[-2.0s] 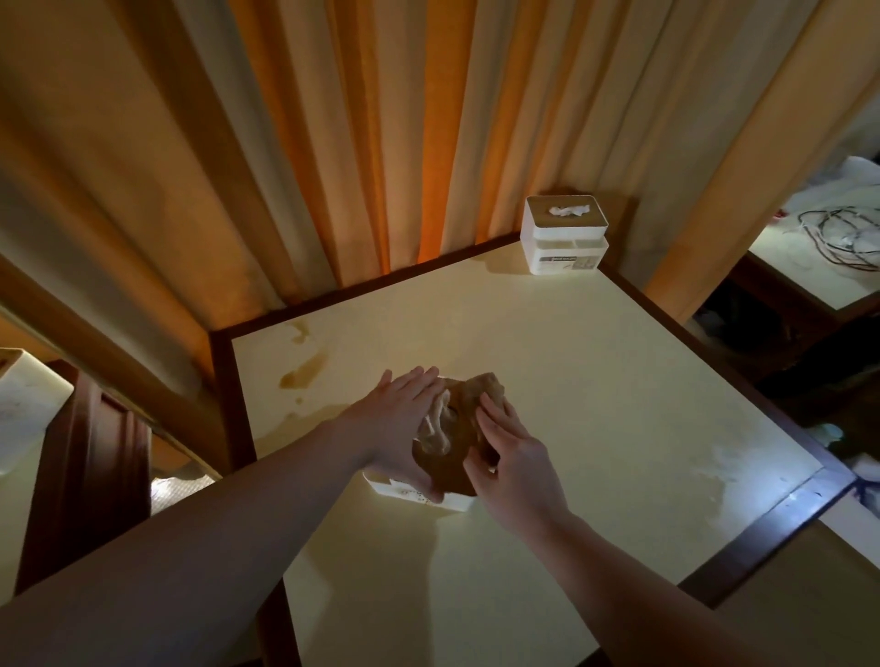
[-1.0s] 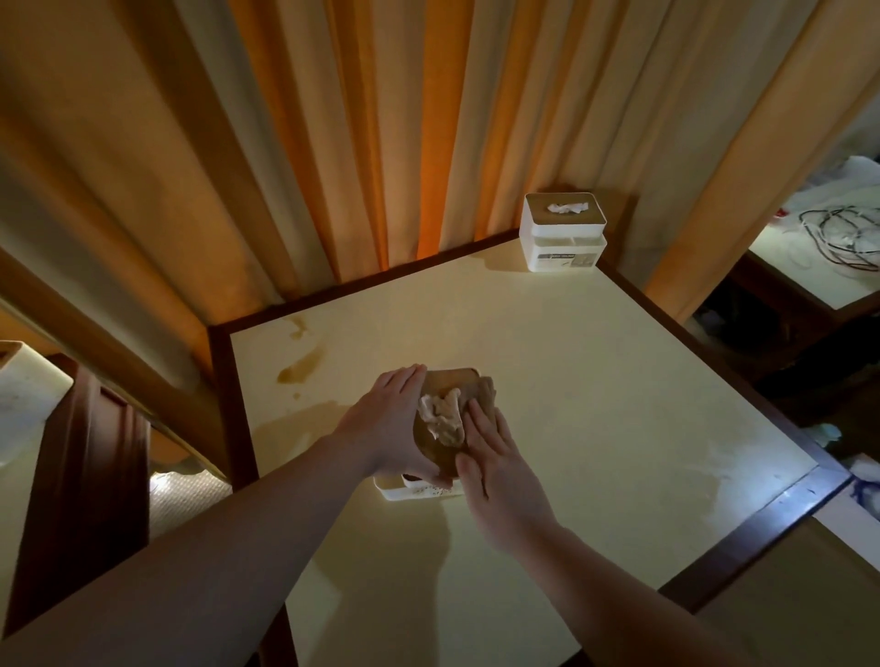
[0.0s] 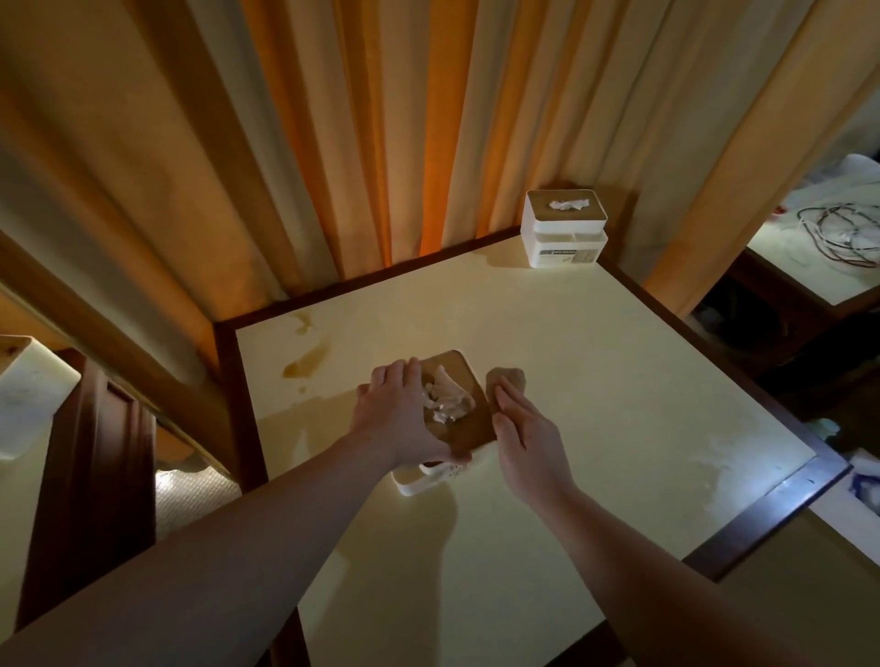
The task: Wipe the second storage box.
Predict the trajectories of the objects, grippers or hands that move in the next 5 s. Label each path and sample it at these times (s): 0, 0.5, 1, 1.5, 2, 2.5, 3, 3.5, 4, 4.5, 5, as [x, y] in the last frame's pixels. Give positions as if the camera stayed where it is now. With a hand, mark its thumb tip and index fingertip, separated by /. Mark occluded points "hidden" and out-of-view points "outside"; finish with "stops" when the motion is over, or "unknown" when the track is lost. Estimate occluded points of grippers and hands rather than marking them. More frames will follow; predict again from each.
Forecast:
white tissue storage box with wooden lid: [437, 418] [437, 421] [441, 423] [436, 423] [425, 425] [427, 424] [428, 424] [428, 423] [430, 423] [437, 421] [458, 424]
folded brown cloth: [505, 386] [531, 449] [533, 446] [526, 432] [493, 404] [488, 427] [487, 428] [499, 410] [490, 436] [497, 439] [510, 461]
left hand: [472, 457]/[413, 354] [476, 448]/[400, 364] [463, 443]/[423, 359] [443, 479]/[435, 367] [430, 458]/[436, 346] [431, 457]/[440, 357] [432, 457]/[440, 358] [432, 456]/[441, 358] [433, 457]/[440, 359] [455, 449]/[430, 354] [481, 442]/[428, 372]
right hand: [502, 413]/[496, 386] [512, 494]/[520, 445] [521, 486]/[517, 448] [535, 450]/[530, 420] [496, 425]/[496, 394] [461, 431]/[501, 406] [462, 432]/[497, 404] [486, 418]/[521, 385] [480, 450]/[505, 417] [497, 450]/[503, 416] [496, 467]/[531, 444]

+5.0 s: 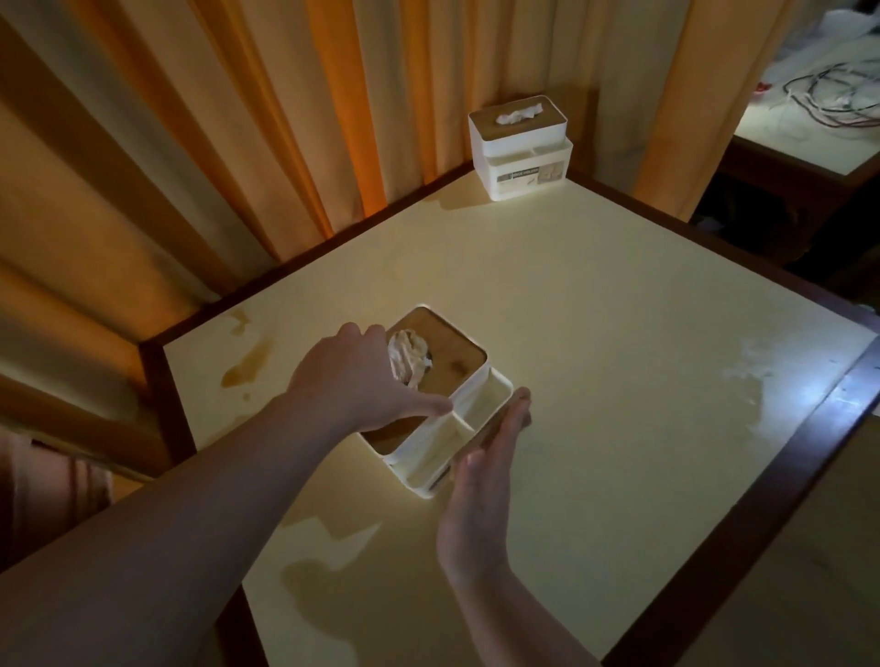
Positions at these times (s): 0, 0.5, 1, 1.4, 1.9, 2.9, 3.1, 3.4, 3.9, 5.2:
white tissue storage box with wooden lid: [426, 392] [427, 392] [431, 387] [432, 383] [419, 374] [445, 363] [444, 363] [445, 361] [445, 348] [449, 354]
folded brown cloth: [495, 424] [512, 398] [499, 417] [501, 409] [497, 396] [498, 390] [510, 367] [504, 379] [516, 340] [528, 362]
left hand: [455, 408]/[380, 339] [466, 402]/[382, 347] [466, 387]/[385, 330] [473, 378]/[383, 327] [424, 428]/[434, 282] [487, 388]/[403, 293] [488, 386]/[404, 290] [475, 393]/[406, 289] [422, 407]/[424, 265] [445, 412]/[416, 305]
right hand: [473, 436]/[521, 397] [477, 405]/[533, 380] [468, 437]/[515, 394] [480, 428]/[523, 386] [505, 397]/[530, 363] [468, 412]/[519, 376] [482, 387]/[530, 360] [470, 405]/[518, 363] [504, 360]/[542, 328] [497, 369]/[549, 345]

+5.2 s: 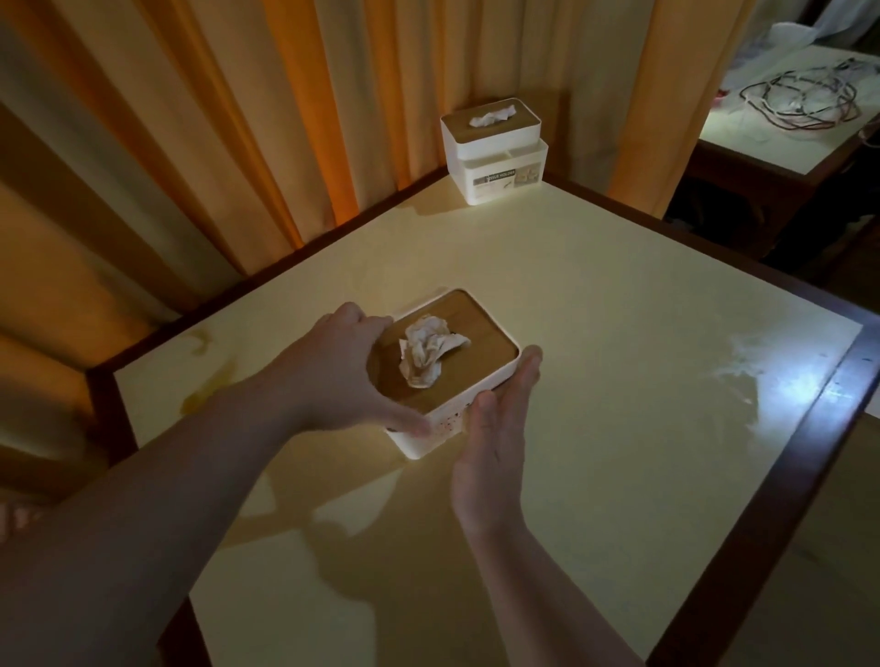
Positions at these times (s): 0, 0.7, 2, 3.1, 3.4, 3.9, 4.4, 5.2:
white tissue storage box with wooden lid: [433, 367] [421, 385] [418, 384] stops
folded brown cloth: [520, 371] [492, 401] [489, 407] [479, 372] [471, 403] [483, 372] [482, 372] [533, 393]
left hand: [432, 432]/[394, 315] [393, 455]/[424, 295] [408, 456]/[411, 303] [433, 407]/[363, 304] [434, 404]/[360, 301] [439, 394]/[356, 298] [442, 389]/[353, 298] [443, 394]/[349, 306]
right hand: [487, 381]/[539, 352] [465, 437]/[502, 385] [505, 421]/[491, 364] [478, 384]/[493, 339] [458, 433]/[483, 373] [477, 384]/[479, 347] [495, 355]/[487, 334] [525, 446]/[516, 384]

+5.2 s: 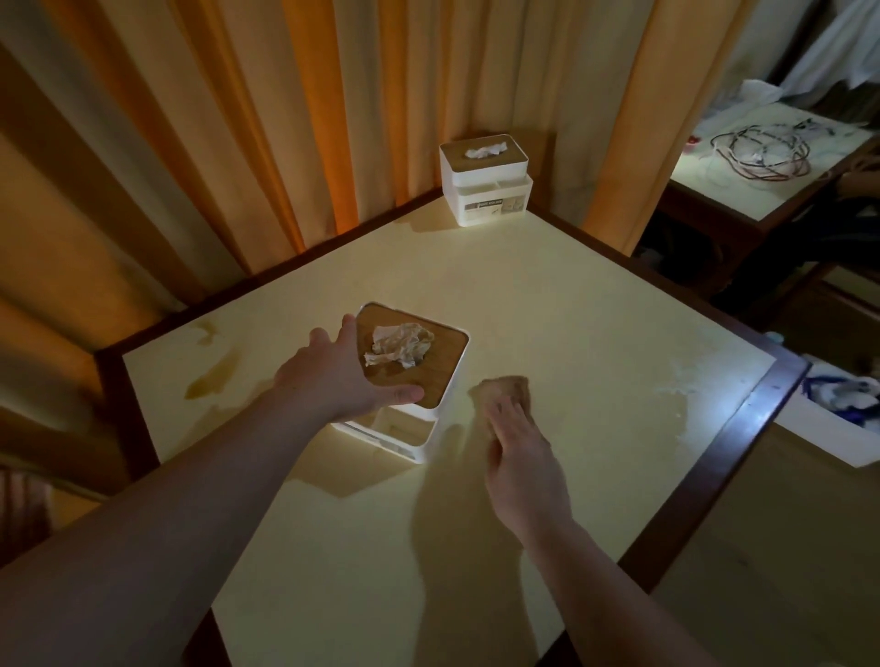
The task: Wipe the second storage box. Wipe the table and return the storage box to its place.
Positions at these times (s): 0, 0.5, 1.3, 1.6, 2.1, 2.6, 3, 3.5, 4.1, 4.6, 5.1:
white tissue storage box with wooden lid: [403, 378] [389, 398] [364, 326] [345, 287] [349, 270] stops
folded brown cloth: [503, 397] [504, 400] [510, 427] [510, 427] [510, 427] [509, 397] [430, 363] [477, 351] [406, 361] [372, 413] [455, 415]
left hand: [427, 392]/[351, 311] [417, 404]/[322, 344] [355, 334]/[306, 320] [334, 273]/[300, 284] [328, 323]/[289, 313] [327, 499]/[305, 479] [328, 499]/[280, 468] [325, 502]/[280, 470] [328, 503]/[278, 474] [310, 514]/[276, 472] [302, 515]/[282, 479]
right hand: [492, 441]/[488, 388] [465, 432]/[487, 392] [401, 318]/[408, 297] [383, 256]/[367, 267] [408, 289]/[421, 265] [478, 438]/[486, 418] [383, 400]/[402, 349] [423, 374]/[455, 334] [368, 394]/[382, 352] [328, 463]/[341, 407] [423, 458]/[426, 409]

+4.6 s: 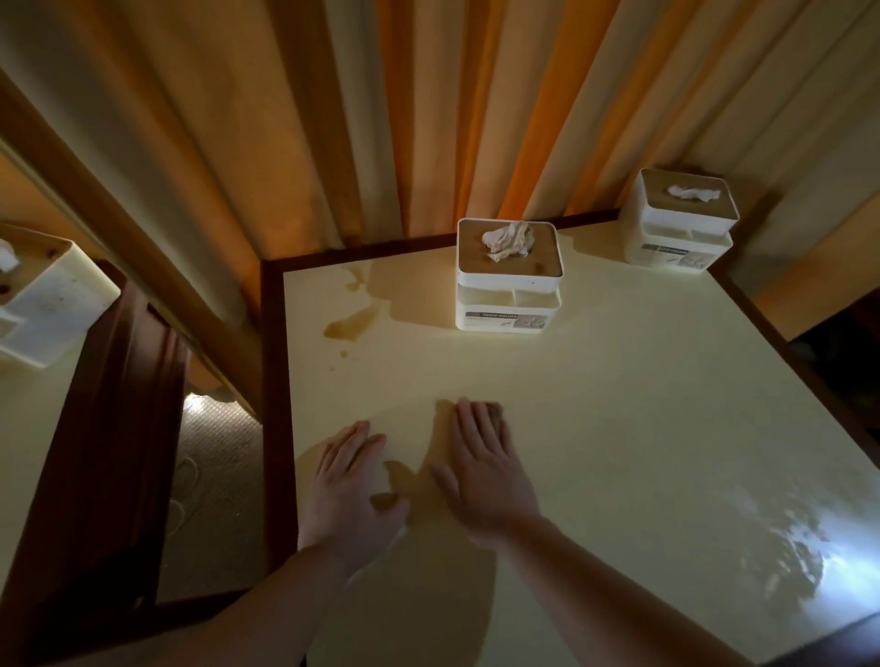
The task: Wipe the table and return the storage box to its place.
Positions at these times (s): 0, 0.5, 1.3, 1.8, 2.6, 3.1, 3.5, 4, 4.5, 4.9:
folded brown cloth: [484, 425] [564, 464] [470, 399] [411, 372] [325, 448] [324, 435] [383, 454] [362, 390] [368, 349] [399, 331]
left hand: [403, 497]/[381, 439] [397, 495]/[383, 448] [378, 446]/[345, 396] [314, 399]/[294, 365] [199, 514]/[259, 507] [219, 496]/[261, 500] [243, 450]/[269, 444] [292, 385]/[263, 349] [286, 370]/[264, 336] [287, 368]/[263, 334]
right hand: [435, 460]/[457, 406] [525, 499]/[538, 446] [443, 423]/[450, 375] [380, 400]/[383, 359] [282, 495]/[295, 434] [279, 481]/[292, 426] [320, 498]/[350, 437] [324, 423]/[328, 376] [337, 375]/[337, 341] [356, 354]/[371, 313]

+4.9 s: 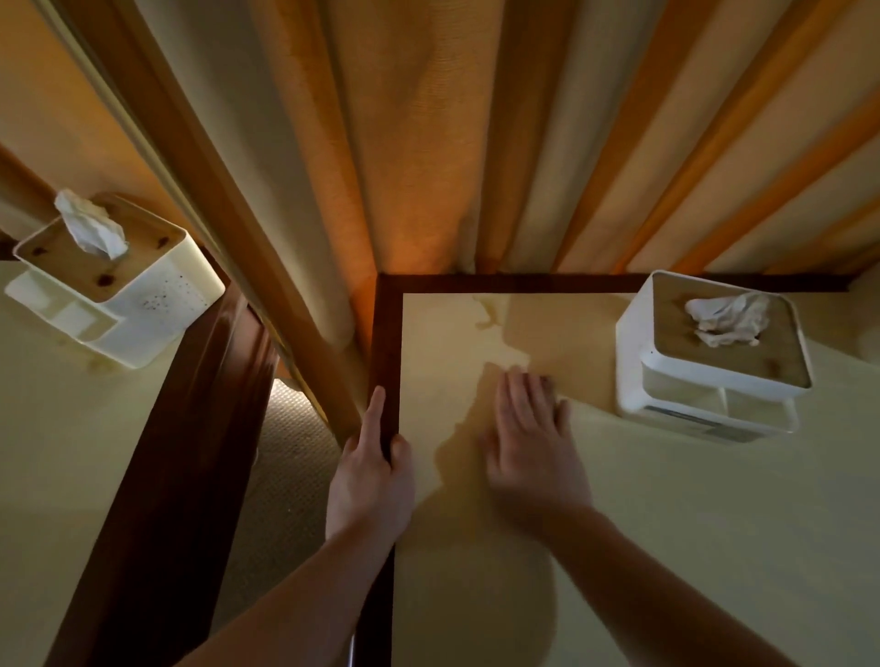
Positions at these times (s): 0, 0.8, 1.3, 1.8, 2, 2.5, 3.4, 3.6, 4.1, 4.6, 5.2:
white tissue storage box with wooden lid: [712, 356] [712, 356] [712, 356] [712, 356] [712, 356] [712, 356] [712, 356] [712, 356] [707, 361] [570, 322] [445, 325]
folded brown cloth: [532, 396] [440, 294] [489, 303] [465, 372] [451, 359] [511, 363] [628, 556] stops
left hand: [397, 431]/[375, 381] [398, 437]/[379, 379] [392, 438]/[363, 381] [339, 467]/[339, 452] [350, 460]/[349, 455] [356, 456]/[353, 457] [552, 463]/[508, 407] [621, 447]/[572, 380] [689, 434]/[642, 334] [562, 394]/[504, 315] [477, 420]/[391, 346]
right hand: [483, 426]/[506, 372] [405, 318]/[416, 280] [447, 313]/[466, 281] [426, 411]/[438, 355] [401, 387]/[425, 341] [460, 378]/[491, 335] [650, 508]/[666, 447] [709, 493]/[742, 444] [724, 429]/[795, 377] [597, 386]/[644, 315] [487, 371]/[523, 283]

